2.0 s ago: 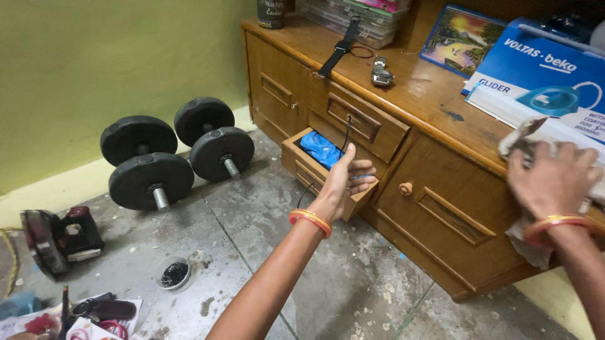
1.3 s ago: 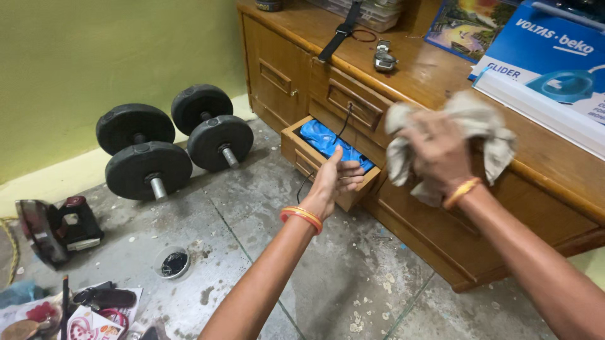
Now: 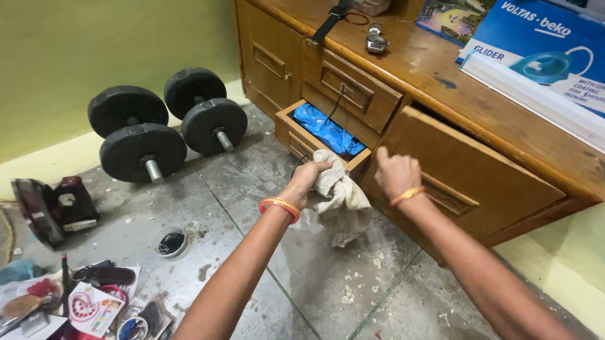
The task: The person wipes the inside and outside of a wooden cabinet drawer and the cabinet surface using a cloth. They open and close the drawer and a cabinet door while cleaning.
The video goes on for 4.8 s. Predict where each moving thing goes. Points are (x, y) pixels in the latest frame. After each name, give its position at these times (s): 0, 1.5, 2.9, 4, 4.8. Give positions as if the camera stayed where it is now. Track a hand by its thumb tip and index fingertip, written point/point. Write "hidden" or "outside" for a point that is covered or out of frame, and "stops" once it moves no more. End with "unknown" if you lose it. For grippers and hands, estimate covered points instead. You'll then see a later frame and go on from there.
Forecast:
off-white cleaning cloth: (340, 198) (426, 278) (516, 159) (432, 120) (529, 250)
wooden cabinet door: (454, 184) (490, 264) (490, 264) (490, 264) (498, 279)
left hand: (329, 162)/(335, 167) (384, 160)/(384, 188) (382, 132)/(378, 128) (358, 136)/(356, 130) (382, 144)/(383, 156)
right hand: (383, 166)/(388, 159) (380, 267)/(381, 265) (534, 182)/(500, 128) (449, 146)/(415, 122) (584, 272)/(560, 222)

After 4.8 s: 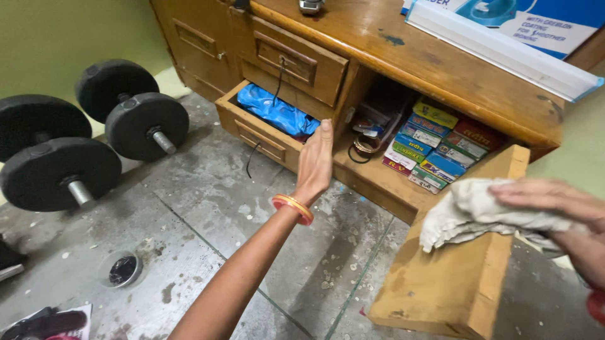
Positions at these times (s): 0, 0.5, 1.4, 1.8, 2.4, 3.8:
off-white cleaning cloth: (482, 212) (479, 184) (408, 84) (396, 63) (421, 218) (385, 192)
wooden cabinet door: (454, 255) (426, 237) (439, 232) (439, 232) (447, 254) (482, 237)
left hand: (325, 123)/(332, 134) (326, 123)/(332, 122) (297, 148)/(271, 129) (295, 154)/(271, 138) (311, 153)/(287, 137) (304, 178)/(285, 165)
right hand: (535, 225)/(508, 179) (523, 163)/(485, 157) (413, 107)/(402, 106) (403, 99)/(379, 96) (425, 210)/(411, 207) (396, 193)/(404, 187)

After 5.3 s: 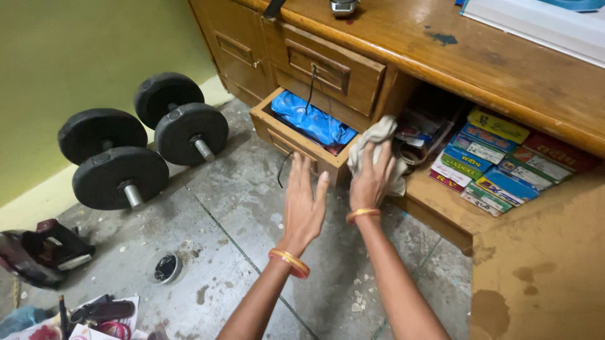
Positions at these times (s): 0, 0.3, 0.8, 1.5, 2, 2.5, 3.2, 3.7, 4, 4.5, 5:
off-white cleaning cloth: (376, 151) (377, 143) (378, 181) (438, 229) (437, 236) (367, 187) (381, 218) (399, 230) stops
small metal pins: (377, 212) (377, 212) (377, 212) (377, 212) (377, 212) (377, 212) (377, 212) (377, 212) (377, 212) (309, 238) (287, 245)
left hand: (325, 175)/(306, 155) (325, 173)/(302, 148) (336, 193)/(316, 170) (341, 209)/(325, 191) (329, 216)/(316, 201) (319, 218)/(308, 206) (325, 221)/(312, 209) (319, 241)/(314, 230) (330, 234)/(326, 221) (310, 228)/(311, 234) (288, 231)/(291, 238)
right hand: (367, 166)/(370, 142) (384, 158)/(385, 126) (382, 206)/(379, 174) (406, 235)/(457, 232) (421, 237)/(468, 250) (340, 202)/(364, 179) (392, 240)/(382, 212) (348, 221)/(342, 212) (347, 224)/(350, 222) (322, 240)/(321, 232) (331, 247)/(333, 239)

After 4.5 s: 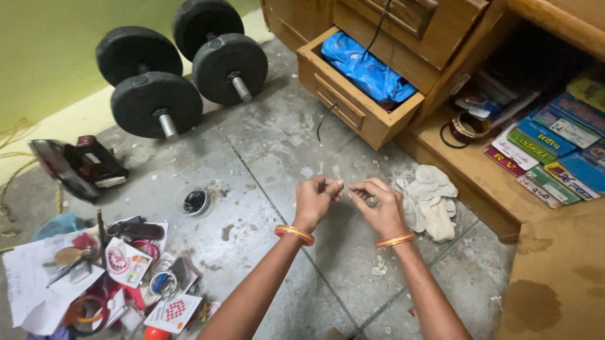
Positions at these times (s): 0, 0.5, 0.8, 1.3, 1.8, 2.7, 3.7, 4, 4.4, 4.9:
off-white cleaning cloth: (428, 200) (428, 200) (428, 200) (428, 200) (428, 200) (428, 200) (428, 200) (428, 200) (428, 200) (419, 189)
small metal pins: (342, 190) (320, 190) (325, 192) (334, 184) (335, 184) (335, 193) (250, 199) hidden hidden hidden
left hand: (339, 183)/(339, 188) (317, 181)/(319, 189) (320, 185)/(323, 190) (340, 193)/(339, 183) (338, 186)/(336, 183) (339, 191)/(333, 192) (245, 201)/(245, 198) (103, 234)/(104, 231) (172, 205)/(175, 192) (325, 187)/(333, 163)
right hand: (352, 195)/(353, 186) (354, 205)/(358, 198) (361, 191)/(364, 190) (343, 188)/(340, 187) (343, 189)/(341, 190) (339, 192)/(337, 196) (287, 199)/(282, 199) (222, 228)/(217, 226) (310, 201)/(305, 192) (408, 210)/(407, 191)

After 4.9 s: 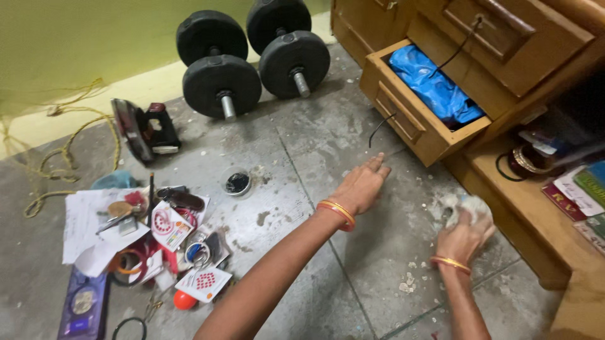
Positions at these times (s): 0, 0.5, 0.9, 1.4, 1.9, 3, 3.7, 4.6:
off-white cleaning cloth: (465, 212) (467, 144) (479, 162) (464, 191) (441, 182) (502, 55) (462, 91) (395, 21)
wooden drawer with blue bag inside: (409, 108) (409, 108) (409, 108) (409, 108) (409, 99) (436, 88) (433, 91) (433, 91)
left hand: (376, 189)/(388, 167) (381, 197)/(386, 162) (402, 197)/(410, 164) (449, 173)/(428, 134) (431, 145)/(427, 122) (444, 80)/(454, 84) (377, 95)/(390, 109) (356, 95)/(356, 96)
right hand: (454, 229)/(458, 210) (460, 158)/(484, 135) (473, 182)/(478, 153) (468, 202)/(467, 182) (456, 166)/(477, 148) (511, 66)/(522, 30) (438, 99)/(421, 93) (405, 41)/(401, 10)

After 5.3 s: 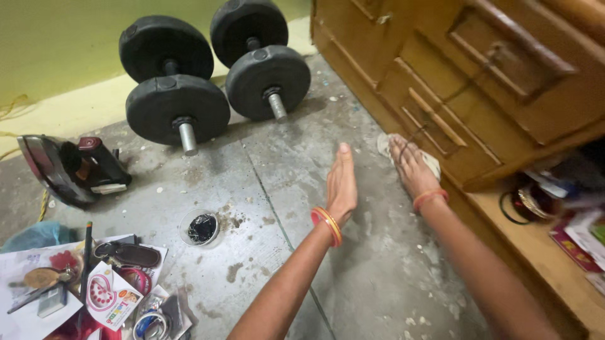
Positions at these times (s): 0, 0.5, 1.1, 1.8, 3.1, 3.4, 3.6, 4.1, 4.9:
off-white cleaning cloth: (406, 156) (479, 245) (541, 302) outside outside outside outside outside outside
left hand: (342, 147)/(343, 148) (402, 160)/(394, 153) (456, 191)/(447, 224) outside/(596, 249) outside outside/(591, 167) outside/(604, 167) outside (551, 186)/(557, 145)
right hand: (405, 169)/(394, 144) (468, 252)/(463, 223) (525, 315)/(560, 297) outside outside outside outside (576, 278)/(568, 248) (576, 239)/(571, 213)

